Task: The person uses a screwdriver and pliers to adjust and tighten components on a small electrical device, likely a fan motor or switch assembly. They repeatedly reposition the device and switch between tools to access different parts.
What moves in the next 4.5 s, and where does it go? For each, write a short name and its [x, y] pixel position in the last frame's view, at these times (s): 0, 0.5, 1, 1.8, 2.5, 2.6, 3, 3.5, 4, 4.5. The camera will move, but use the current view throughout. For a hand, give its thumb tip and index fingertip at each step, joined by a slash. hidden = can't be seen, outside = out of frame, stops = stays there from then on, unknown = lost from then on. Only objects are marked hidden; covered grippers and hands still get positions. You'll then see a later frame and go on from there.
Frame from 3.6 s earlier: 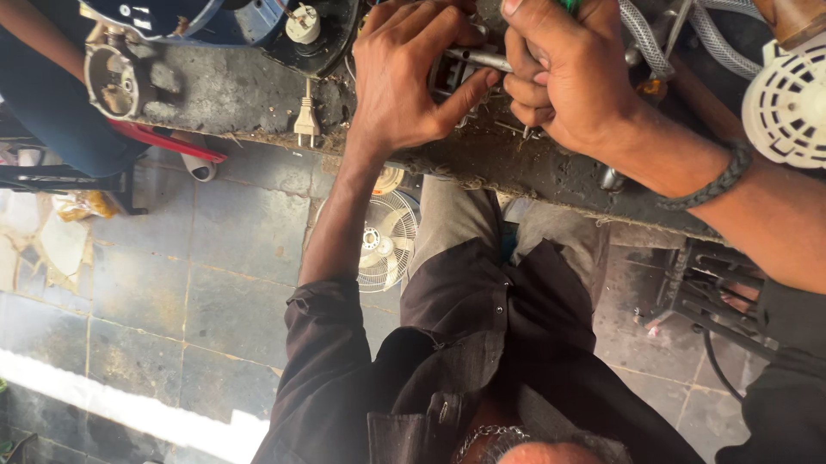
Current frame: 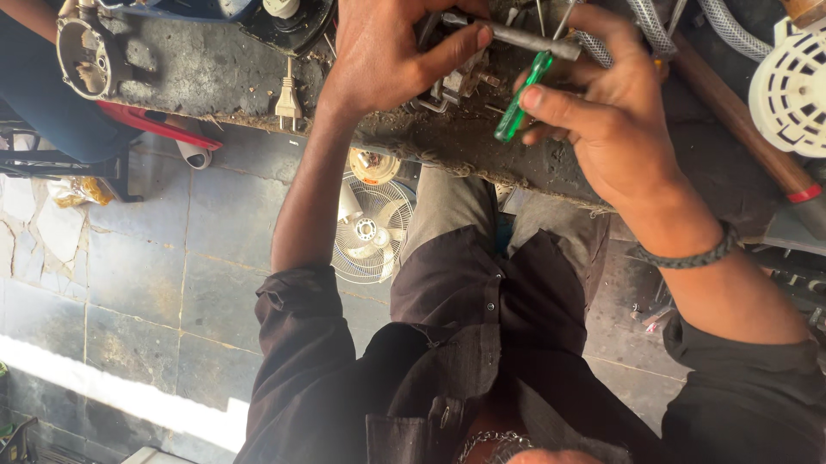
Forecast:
silver tubular socket wrench: [516, 37] [526, 30] [528, 36] [525, 42] [510, 45] [506, 36] [501, 38] [493, 43] [502, 34] [494, 38]
green-handled screwdriver: [530, 81] [509, 113] [488, 143] outside stops
right hand: [529, 97]/[553, 28] [586, 30]/[592, 39] [520, 137]/[520, 140] [609, 22]/[609, 24] [539, 48]/[529, 92] [536, 50]/[538, 71] [515, 53]/[515, 54] [497, 67]/[502, 33] [524, 38]/[507, 51] [514, 39]/[513, 37]

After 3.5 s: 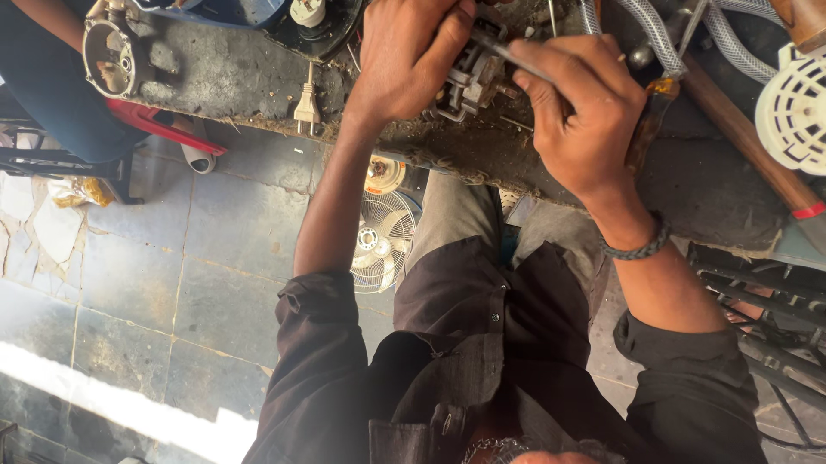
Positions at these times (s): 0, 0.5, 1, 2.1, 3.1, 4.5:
left hand: [460, 16]/[463, 7] [459, 13]/[462, 6] [454, 7]/outside [454, 12]/outside [455, 14]/[470, 11] [452, 11]/[474, 5]
right hand: [517, 80]/[522, 49] [541, 55]/[524, 67] [532, 56]/[530, 55] [537, 53]/[541, 44] [534, 46]/[524, 64] [530, 48]/[527, 52]

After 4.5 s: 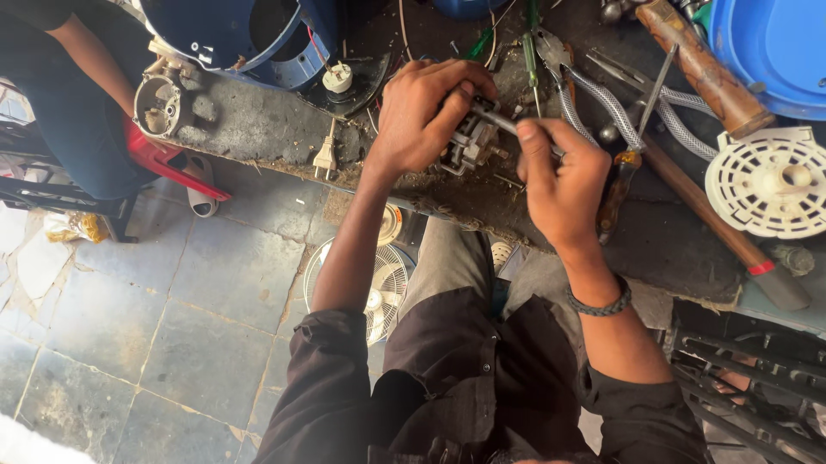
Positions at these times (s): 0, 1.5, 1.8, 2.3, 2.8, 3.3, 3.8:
right hand: [523, 125]/[521, 128] [512, 135]/[519, 125] [514, 129]/[525, 133] [519, 112]/[518, 117] [525, 101]/[523, 131] [510, 118]/[514, 102] [519, 109]/[512, 120]

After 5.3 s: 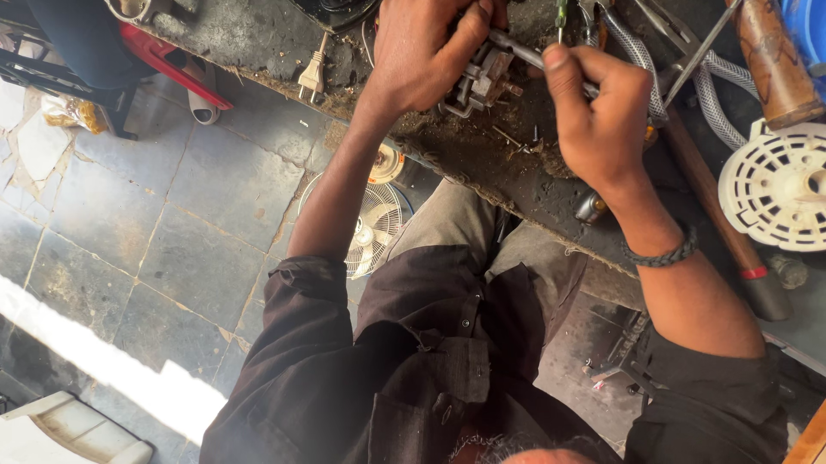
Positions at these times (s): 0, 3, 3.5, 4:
silver tubular socket wrench: [534, 59] [561, 52] [608, 101] [584, 102]
long brass bolt: hidden [507, 25] [546, 63] [536, 64]
right hand: [549, 60]/[539, 69] [538, 61]/[550, 81] [592, 102]/[608, 122] [573, 112]/[582, 102]

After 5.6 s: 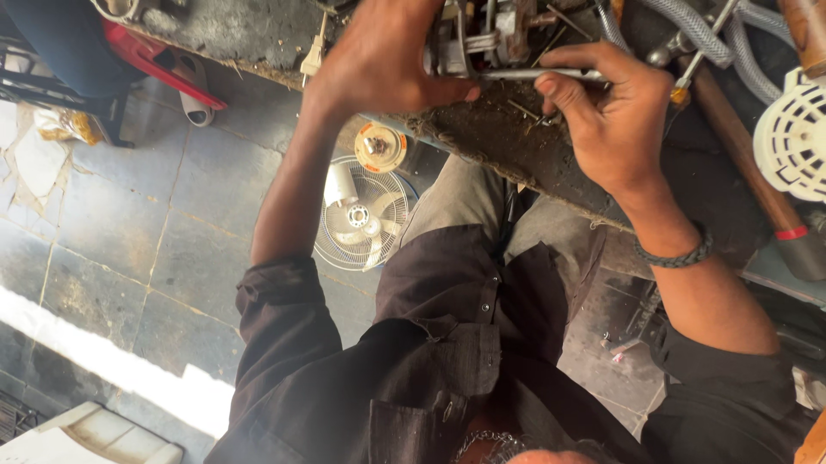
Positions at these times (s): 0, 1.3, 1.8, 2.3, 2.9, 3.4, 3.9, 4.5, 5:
small electric motor: [471, 32] [477, 27] [482, 32] [478, 34] [483, 38] [489, 42] [493, 31] [501, 21] [490, 39]
silver tubular socket wrench: [536, 75] [539, 94] [544, 92] [541, 95] [549, 101] [550, 103] [553, 84] [538, 89] [495, 78]
green-handled screwdriver: [565, 21] [565, 21] hidden hidden hidden [619, 24] [603, 28] [598, 27] [549, 28]
left hand: [466, 90]/outside [496, 104]/[509, 69] [497, 105]/[508, 72] [498, 110]/[515, 73] [504, 110]/[519, 76] [510, 117]/[521, 78] [508, 103]/[518, 65] [504, 100]/[517, 53] [495, 95]/outside

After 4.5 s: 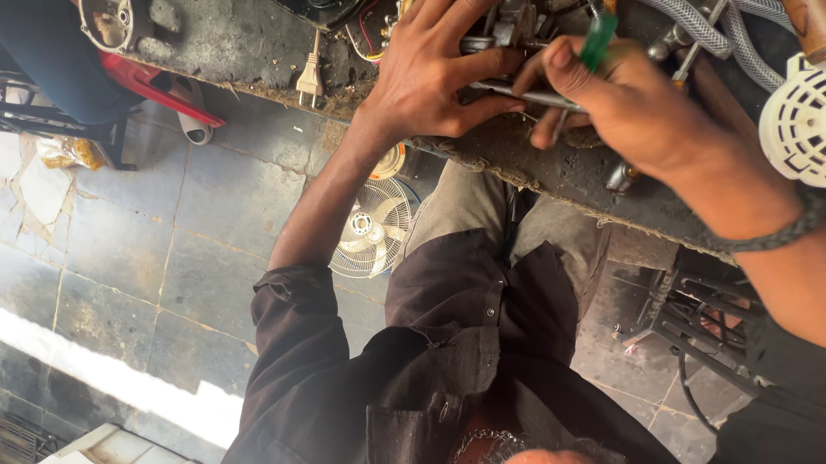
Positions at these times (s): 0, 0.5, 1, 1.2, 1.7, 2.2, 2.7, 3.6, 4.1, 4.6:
small electric motor: [490, 28] [481, 47] [487, 46] [490, 49] [493, 52] [495, 46] [497, 38] [495, 29] [493, 39] [501, 29]
silver tubular socket wrench: [532, 97] [488, 87] [496, 70] [499, 80] [509, 83] [509, 87] [543, 71] [556, 84] [555, 93] [558, 81]
green-handled screwdriver: [590, 58] [543, 57] [570, 47] [567, 36] [516, 140] [519, 151] [550, 160] [588, 51] [572, 105] hidden
left hand: [498, 107]/[509, 60] [489, 102]/[493, 4] [468, 86]/[481, 1] [459, 87]/[490, 2] [463, 89]/[494, 5] unknown
right hand: [540, 72]/[527, 99] [499, 87]/[500, 76] [509, 79]/[536, 97] [514, 65]/[561, 119] [511, 96]/[564, 106] [512, 106]/[573, 101] [519, 132]/[585, 94] [608, 17]/[608, 21] [532, 197]/[532, 171] unknown

